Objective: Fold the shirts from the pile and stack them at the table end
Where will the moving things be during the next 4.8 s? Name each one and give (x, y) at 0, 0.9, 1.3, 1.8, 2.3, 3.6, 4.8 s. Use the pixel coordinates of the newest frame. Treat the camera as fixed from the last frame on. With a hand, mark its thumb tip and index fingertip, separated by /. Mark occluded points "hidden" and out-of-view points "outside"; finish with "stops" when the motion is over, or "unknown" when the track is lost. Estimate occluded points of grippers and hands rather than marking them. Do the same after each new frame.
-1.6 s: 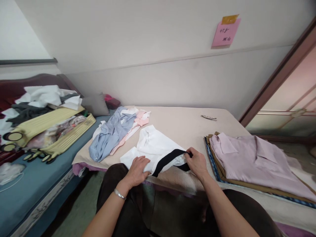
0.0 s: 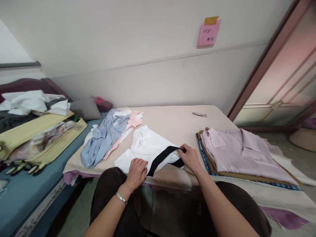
white shirt with black collar: (150, 151) (152, 150) (152, 150) (140, 140) (165, 147) (157, 156) (158, 156)
left hand: (145, 169)/(150, 164) (132, 158)/(129, 163) (131, 158)/(130, 163) (83, 112)/(87, 119) (105, 106)/(107, 112) (131, 142)/(129, 143) (131, 135)/(130, 137)
right hand: (180, 150)/(180, 152) (180, 152)/(178, 151) (180, 155)/(177, 156) (205, 88)/(205, 96) (186, 71)/(183, 75) (180, 158)/(180, 159) (176, 135)/(177, 133)

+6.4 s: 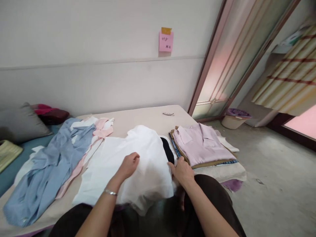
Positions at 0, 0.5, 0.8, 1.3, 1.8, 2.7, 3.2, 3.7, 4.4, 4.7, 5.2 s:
white shirt with black collar: (129, 178) (125, 164) (123, 163) (132, 169) (132, 168) (129, 156) (130, 154) (130, 155) (130, 157) (128, 159) (132, 155)
right hand: (170, 162)/(178, 162) (163, 169)/(162, 168) (167, 167)/(165, 165) (161, 203)/(163, 204) (157, 202)/(156, 200) (160, 145)/(157, 150) (159, 157)/(162, 156) (159, 157)/(161, 156) (163, 165)/(163, 161) (155, 156)/(158, 153) (152, 156)/(154, 153)

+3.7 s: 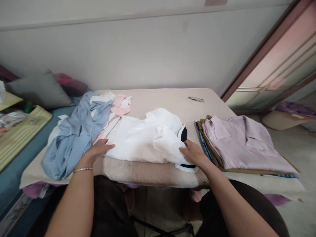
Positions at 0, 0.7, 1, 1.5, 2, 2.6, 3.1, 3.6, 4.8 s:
white shirt with black collar: (147, 139) (147, 140) (146, 142) (150, 140) (148, 141) (153, 144) (148, 145) stops
left hand: (115, 145)/(111, 143) (110, 154)/(107, 152) (133, 141)/(134, 138) (148, 142)/(146, 138) (143, 140)/(142, 135) (126, 123)/(126, 116) (124, 119)/(125, 123) (128, 118)/(125, 120) (120, 128)/(118, 127)
right hand: (181, 148)/(183, 147) (185, 157)/(185, 153) (178, 145)/(181, 142) (174, 145)/(177, 142) (183, 148)/(180, 146) (169, 117)/(170, 115) (159, 116)/(160, 114) (161, 144)/(165, 137) (173, 144)/(169, 145)

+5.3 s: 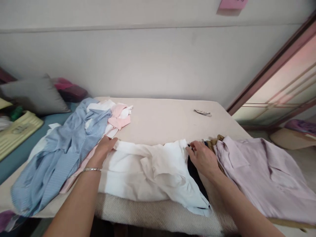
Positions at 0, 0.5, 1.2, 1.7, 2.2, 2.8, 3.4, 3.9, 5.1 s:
white shirt with black collar: (151, 172) (149, 172) (152, 172) (149, 174) (148, 173) (149, 171) (144, 171) (145, 171) (147, 175)
left hand: (116, 140)/(114, 142) (113, 142)/(111, 141) (109, 143)/(110, 136) (105, 171)/(110, 168) (104, 174)/(102, 170) (103, 173)/(103, 171) (101, 183)/(106, 177) (98, 185)/(100, 178) (125, 154)/(129, 152)
right hand: (188, 147)/(189, 147) (184, 153)/(182, 148) (186, 153)/(182, 148) (178, 152)/(177, 148) (176, 156)/(177, 152) (193, 169)/(197, 175) (187, 183)/(187, 181) (189, 191)/(191, 182) (176, 179)/(176, 175)

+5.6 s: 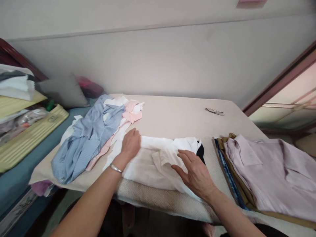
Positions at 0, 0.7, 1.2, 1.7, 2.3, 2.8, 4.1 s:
white shirt with black collar: (157, 163) (158, 164) (153, 164) (160, 163) (150, 168) (159, 165) (133, 157)
left hand: (139, 137)/(139, 134) (156, 151)/(156, 141) (127, 137)/(127, 137) (115, 162)/(109, 162) (108, 157)/(110, 156) (121, 176)/(117, 173) (140, 166)/(141, 159)
right hand: (174, 166)/(175, 156) (170, 151)/(179, 140) (159, 160)/(163, 147) (126, 144)/(130, 140) (148, 154)/(148, 145) (201, 171)/(208, 169) (133, 147)/(133, 137)

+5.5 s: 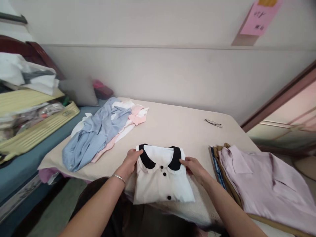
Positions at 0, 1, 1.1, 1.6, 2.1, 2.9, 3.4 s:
white shirt with black collar: (162, 176) (164, 165) (164, 163) (164, 165) stops
left hand: (144, 152)/(142, 152) (164, 169)/(161, 155) (163, 164)/(159, 150) (159, 154)/(154, 144) (157, 173)/(160, 171) (135, 172)/(134, 176) (139, 177)/(136, 177)
right hand: (179, 160)/(186, 164) (165, 172)/(165, 158) (165, 170)/(166, 156) (169, 162)/(175, 151) (161, 179)/(159, 163) (192, 189)/(191, 187) (187, 184)/(192, 186)

